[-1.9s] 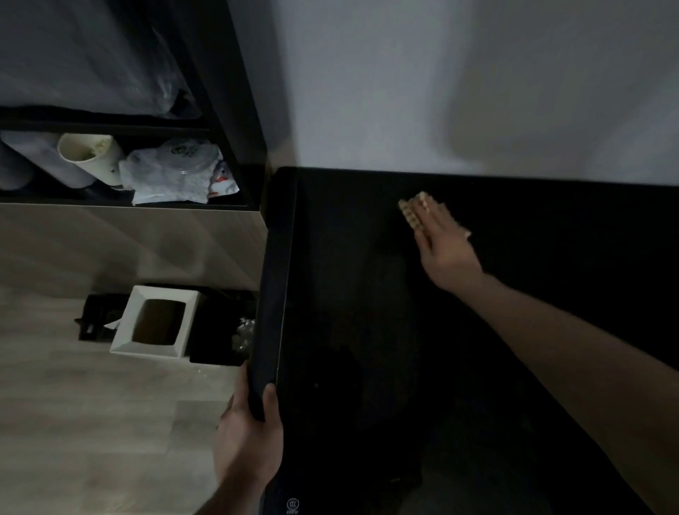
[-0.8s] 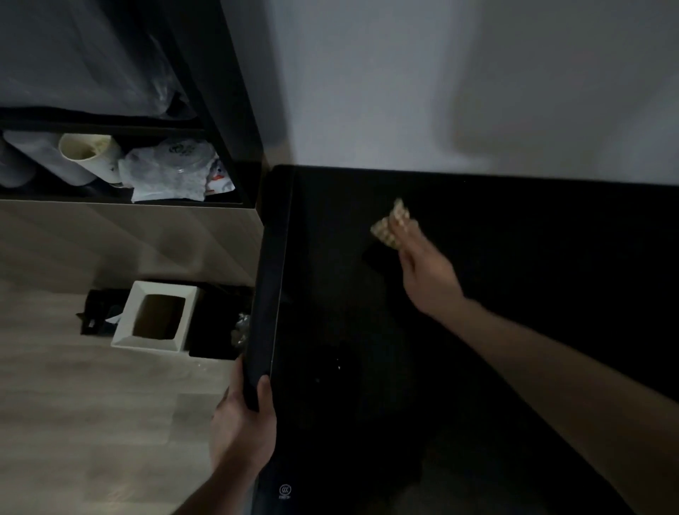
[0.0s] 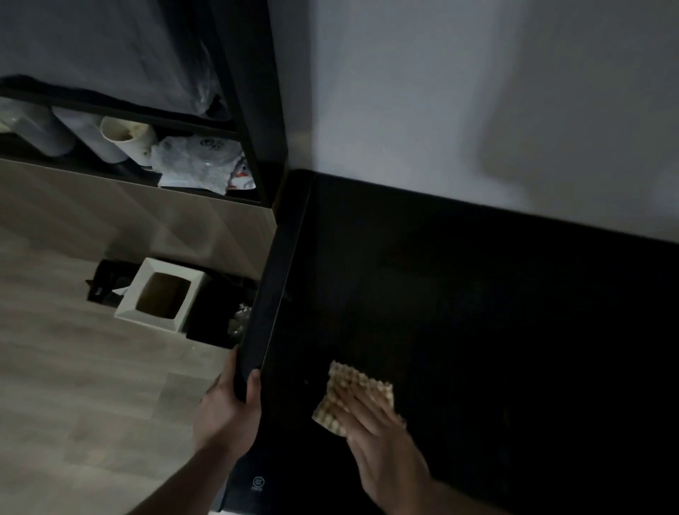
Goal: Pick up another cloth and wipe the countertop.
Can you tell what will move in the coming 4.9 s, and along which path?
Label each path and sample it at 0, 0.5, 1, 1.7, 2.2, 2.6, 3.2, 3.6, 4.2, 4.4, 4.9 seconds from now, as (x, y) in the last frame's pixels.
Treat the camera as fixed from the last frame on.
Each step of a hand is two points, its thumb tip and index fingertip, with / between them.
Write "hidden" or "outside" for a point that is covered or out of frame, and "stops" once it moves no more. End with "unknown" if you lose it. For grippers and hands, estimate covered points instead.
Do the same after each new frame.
yellow checkered cloth: (352, 399) (452, 231) (441, 371) (505, 222) (487, 247) (458, 430) (526, 257) (497, 389) (580, 266) (568, 248) (560, 471)
left hand: (255, 368)/(238, 341) (255, 368)/(236, 345) (288, 396)/(261, 365) (376, 408)/(344, 373) stops
right hand: (347, 429)/(329, 396) (460, 254)/(451, 228) (438, 406)/(424, 373) (501, 250)/(502, 219) (474, 265)/(475, 238) (463, 452)/(444, 427) (539, 272)/(527, 251) (511, 423)/(496, 392) (599, 298)/(583, 268) (582, 277)/(569, 246) (575, 501)/(549, 477)

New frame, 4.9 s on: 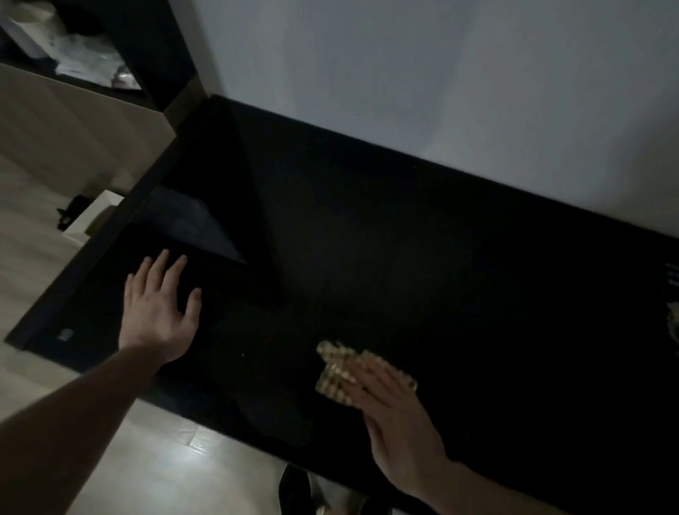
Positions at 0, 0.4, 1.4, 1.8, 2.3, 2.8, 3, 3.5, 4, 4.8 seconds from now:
yellow checkered cloth: (355, 375) (446, 255) (454, 330) (516, 198) (489, 366) (544, 242) (560, 231) (494, 473) (617, 283) (614, 378)
left hand: (196, 292)/(181, 260) (358, 324)/(349, 287) (381, 315)/(362, 278) (380, 314)/(361, 277) (381, 315)/(362, 279) (382, 317)/(362, 281) stops
right hand: (366, 408)/(336, 373) (472, 290)/(453, 263) (478, 358)/(453, 334) (517, 217)/(518, 189) (494, 408)/(475, 364) (563, 279)/(554, 240) (564, 263)/(562, 226) (513, 507)/(496, 462) (630, 314)/(622, 280) (645, 422)/(623, 374)

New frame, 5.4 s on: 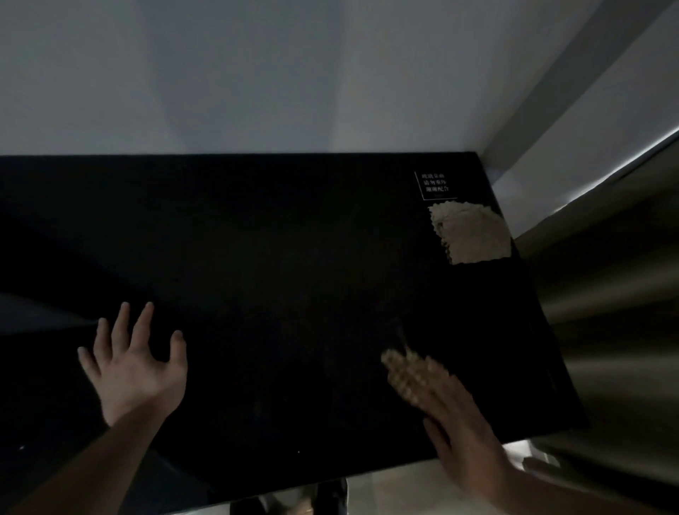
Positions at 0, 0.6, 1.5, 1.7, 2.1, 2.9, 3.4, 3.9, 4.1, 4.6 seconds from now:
yellow checkered cloth: (414, 378) (291, 217) (376, 232) (353, 270) (375, 397) (430, 350) (460, 324) (267, 413) (283, 267) (240, 383)
left hand: (177, 335)/(148, 308) (175, 335)/(146, 307) (177, 334)/(147, 306) (179, 334)/(149, 307) (177, 335)/(147, 308) (177, 338)/(149, 310) (175, 341)/(147, 312) (192, 422)/(175, 368) (208, 467)/(164, 405) (213, 474)/(166, 408)
right hand: (429, 417)/(403, 374) (298, 238)/(291, 207) (387, 251)/(379, 225) (370, 301)/(355, 269) (399, 417)/(375, 394) unknown

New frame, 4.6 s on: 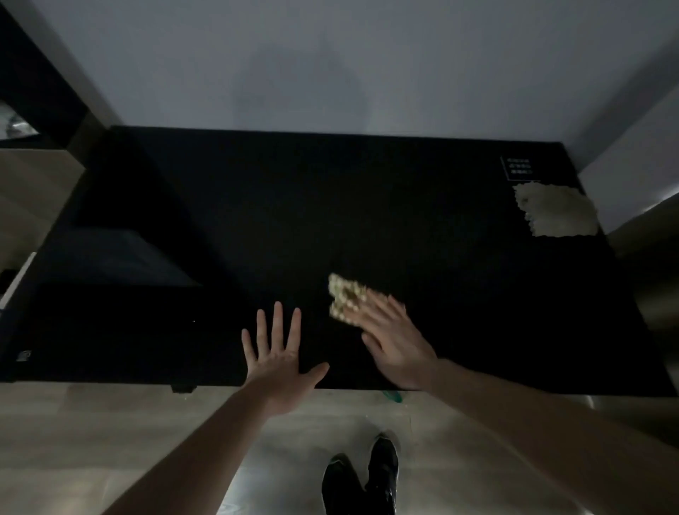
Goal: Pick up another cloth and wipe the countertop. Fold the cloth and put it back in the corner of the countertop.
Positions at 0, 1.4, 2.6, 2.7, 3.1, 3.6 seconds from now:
yellow checkered cloth: (350, 298) (502, 372) outside outside (641, 176) (590, 163)
left hand: (327, 361)/(295, 308) (390, 354)/(376, 313) outside outside (634, 181)/(610, 182) (596, 149)/(576, 158)
right hand: (366, 334)/(343, 307) (518, 378)/(500, 343) outside outside (665, 173)/(662, 166) (589, 147)/(581, 150)

